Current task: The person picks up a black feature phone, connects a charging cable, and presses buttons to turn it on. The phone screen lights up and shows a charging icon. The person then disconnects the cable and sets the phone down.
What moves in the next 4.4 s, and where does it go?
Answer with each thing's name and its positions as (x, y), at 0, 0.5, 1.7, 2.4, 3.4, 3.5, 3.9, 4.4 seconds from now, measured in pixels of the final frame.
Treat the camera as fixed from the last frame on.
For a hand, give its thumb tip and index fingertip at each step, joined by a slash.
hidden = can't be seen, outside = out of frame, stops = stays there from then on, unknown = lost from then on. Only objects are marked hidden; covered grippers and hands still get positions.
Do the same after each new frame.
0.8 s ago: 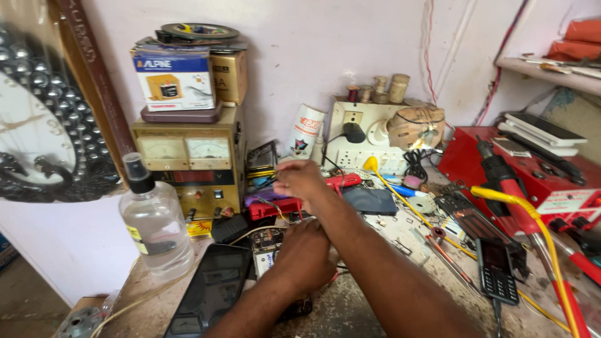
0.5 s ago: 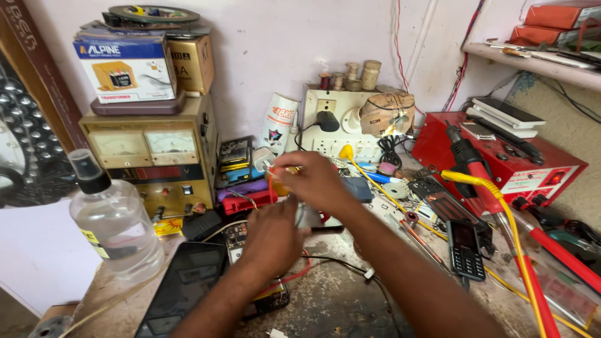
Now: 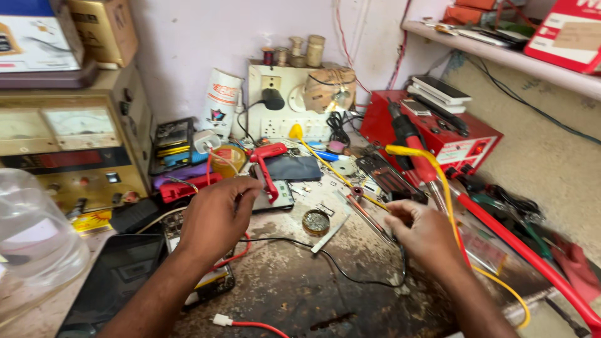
black feature phone: (403, 217) (408, 212) hidden (339, 209) (287, 242) (277, 242) (273, 249) (273, 243)
black charging cable: (310, 247) (329, 258) (317, 270) (288, 282) (242, 303) (244, 301) (250, 303) (252, 305)
left hand: (259, 195)/(259, 186) (322, 267)/(318, 246) (306, 276)/(302, 266) (275, 275)/(278, 270) (260, 275)/(253, 269) (258, 270)/(250, 267) (265, 263)/(247, 260) (287, 271)/(250, 226)
right hand: (384, 217)/(386, 206) (365, 239)/(365, 226) (363, 220)/(392, 199) (350, 217)/(342, 204) (301, 245)/(292, 231) (288, 247)/(283, 233) (311, 235)/(313, 228) (313, 210)/(318, 206)

